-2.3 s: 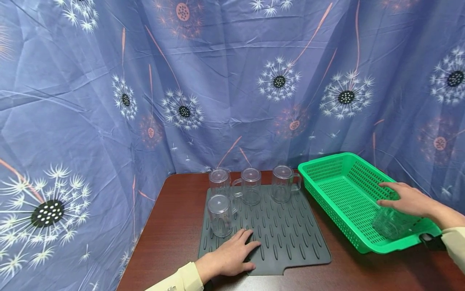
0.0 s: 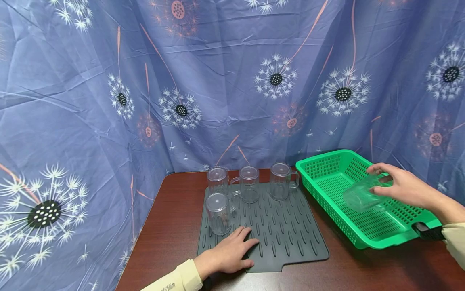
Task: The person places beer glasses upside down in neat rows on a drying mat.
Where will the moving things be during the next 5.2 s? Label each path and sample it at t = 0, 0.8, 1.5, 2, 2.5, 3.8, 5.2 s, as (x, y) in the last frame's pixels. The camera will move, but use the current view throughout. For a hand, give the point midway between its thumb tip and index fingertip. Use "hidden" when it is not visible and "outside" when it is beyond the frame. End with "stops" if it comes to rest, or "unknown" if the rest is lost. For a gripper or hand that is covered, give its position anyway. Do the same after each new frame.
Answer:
clear glass beer mug: (368, 193) (347, 182) (332, 183) (320, 191) (310, 200) (285, 218) (275, 216)
right hand: (373, 180) (362, 170) (349, 172) (338, 179) (326, 188) (300, 206) (292, 209)

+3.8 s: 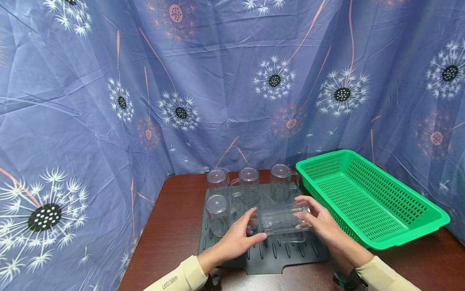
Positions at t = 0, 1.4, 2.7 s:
clear glass beer mug: (285, 219) (275, 217) (264, 210)
left hand: (266, 220) (265, 206) (273, 199)

